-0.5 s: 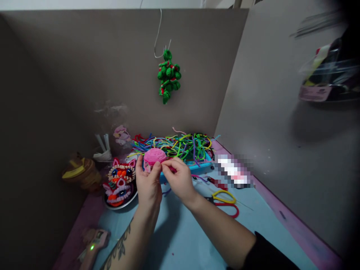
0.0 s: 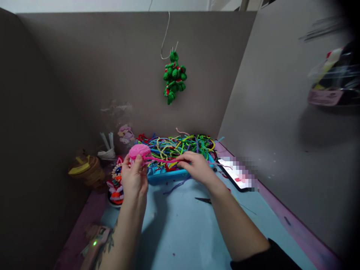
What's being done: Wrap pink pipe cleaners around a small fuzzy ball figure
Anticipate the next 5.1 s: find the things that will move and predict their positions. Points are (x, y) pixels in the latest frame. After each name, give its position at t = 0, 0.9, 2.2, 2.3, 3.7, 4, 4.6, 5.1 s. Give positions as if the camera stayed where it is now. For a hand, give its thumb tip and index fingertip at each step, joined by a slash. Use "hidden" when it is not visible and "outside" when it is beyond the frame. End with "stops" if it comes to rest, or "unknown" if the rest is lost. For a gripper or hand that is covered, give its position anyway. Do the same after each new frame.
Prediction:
pink fuzzy ball figure with pipe cleaner strands: (139, 153) (155, 154) (149, 154) (149, 154) (155, 148) (159, 148) stops
left hand: (142, 154)/(133, 155) (153, 158)/(152, 156) (155, 158)/(140, 155) (155, 158)/(139, 155) (155, 158)/(144, 150) (159, 159)/(146, 150) (160, 159)/(145, 150) (163, 161)/(146, 150)
right hand: (178, 162)/(174, 164) (177, 157)/(175, 159) (165, 168)/(166, 166) (165, 167)/(167, 168) (167, 165)/(169, 169) (172, 158)/(174, 162) (174, 156)/(177, 160) (170, 159)/(173, 156)

